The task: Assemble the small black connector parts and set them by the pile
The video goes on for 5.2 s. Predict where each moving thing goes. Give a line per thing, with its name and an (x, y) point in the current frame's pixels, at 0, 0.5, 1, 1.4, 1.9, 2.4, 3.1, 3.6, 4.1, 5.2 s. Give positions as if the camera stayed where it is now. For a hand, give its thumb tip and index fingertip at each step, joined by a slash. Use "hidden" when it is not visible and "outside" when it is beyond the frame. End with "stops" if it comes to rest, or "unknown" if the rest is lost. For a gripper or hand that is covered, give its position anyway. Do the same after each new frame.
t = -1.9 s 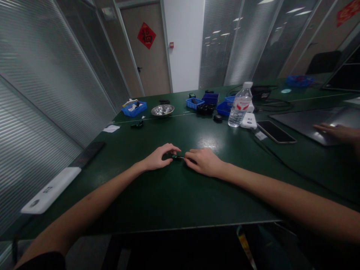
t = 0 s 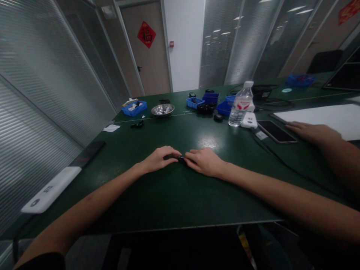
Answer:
small black connector part: (177, 157) (178, 155) (179, 154) (179, 154) (178, 154) (178, 154) (180, 153) (171, 146) (122, 136) (118, 137)
small screwdriver: (187, 159) (188, 157) (188, 157) (188, 157) (188, 157) (188, 157) (191, 153) stops
left hand: (176, 162)/(181, 156) (175, 158)/(179, 154) (175, 155)/(178, 152) (174, 153)/(178, 150) (174, 153)/(177, 150) (174, 153)/(176, 150) (178, 155)/(180, 152) (170, 147)/(172, 144) (123, 137)/(121, 136) (117, 136)/(117, 137)
right hand: (186, 161)/(188, 161) (186, 159)/(189, 159) (187, 159)/(188, 159) (187, 159)/(188, 158) (186, 159)/(188, 159) (187, 159)/(188, 159) (189, 155)/(191, 156) stops

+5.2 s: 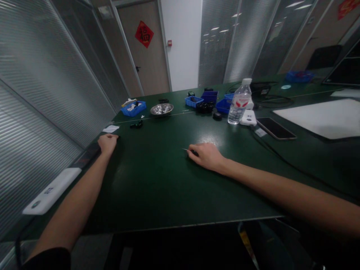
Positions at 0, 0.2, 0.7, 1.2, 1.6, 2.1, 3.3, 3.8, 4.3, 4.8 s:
small black connector part: (118, 137) (119, 138) (119, 137) (116, 134) (117, 135) (119, 134) (179, 157) (180, 158) (180, 157) (177, 158)
left hand: (117, 137)/(116, 137) (119, 138)/(119, 139) (119, 137)/(118, 136) (118, 136)/(117, 131) (119, 135)/(119, 130) (122, 136)/(120, 131) (180, 162)/(185, 156) (178, 166)/(185, 154) (179, 166)/(184, 155) (178, 166)/(181, 160)

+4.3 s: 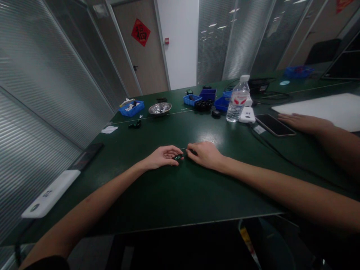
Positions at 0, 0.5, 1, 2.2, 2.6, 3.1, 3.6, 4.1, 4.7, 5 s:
small black connector part: (178, 157) (175, 158) (178, 157) (179, 155) (179, 154) (179, 153) (176, 150) (173, 149) (173, 151) (175, 154)
left hand: (177, 166)/(182, 154) (177, 166)/(179, 160) (177, 165)/(182, 154) (178, 158)/(181, 153) (178, 156)/(178, 156) (177, 155)/(177, 158) (175, 152)/(180, 148) (168, 156)/(178, 143) (176, 154)/(180, 149) (176, 158)/(179, 156)

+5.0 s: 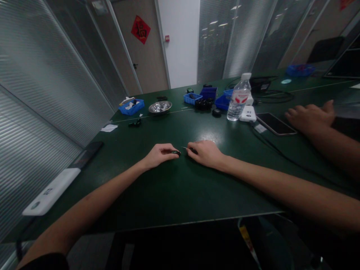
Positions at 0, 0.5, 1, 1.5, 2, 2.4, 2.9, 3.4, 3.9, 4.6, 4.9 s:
small screwdriver: (190, 149) (188, 154) (188, 155) (188, 155) (188, 155) (188, 156) (187, 156) stops
right hand: (187, 151)/(190, 152) (186, 156)/(187, 157) (187, 157)/(187, 158) (187, 157)/(188, 158) (186, 158)/(188, 158) (187, 159)/(188, 158) (186, 158)/(187, 158) (187, 155)/(188, 153) stops

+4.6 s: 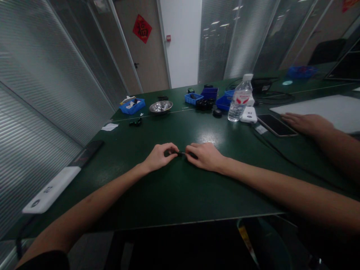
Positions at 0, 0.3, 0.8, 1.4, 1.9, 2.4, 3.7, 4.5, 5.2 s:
small black connector part: (174, 152) (175, 154) (175, 152) (178, 153) (178, 153) (178, 151) (178, 149) (175, 152) (121, 135)
tiny green circuit board: hidden hidden (183, 164) (183, 164) (182, 164) (182, 162) (181, 164) (180, 156) (128, 134)
left hand: (177, 156)/(179, 153) (178, 157)/(181, 153) (177, 157)/(182, 149) (181, 166)/(183, 165) (179, 165)/(182, 165) (179, 163)/(181, 162) (178, 164)/(182, 163) (177, 158)/(177, 156) (127, 135)/(126, 135)

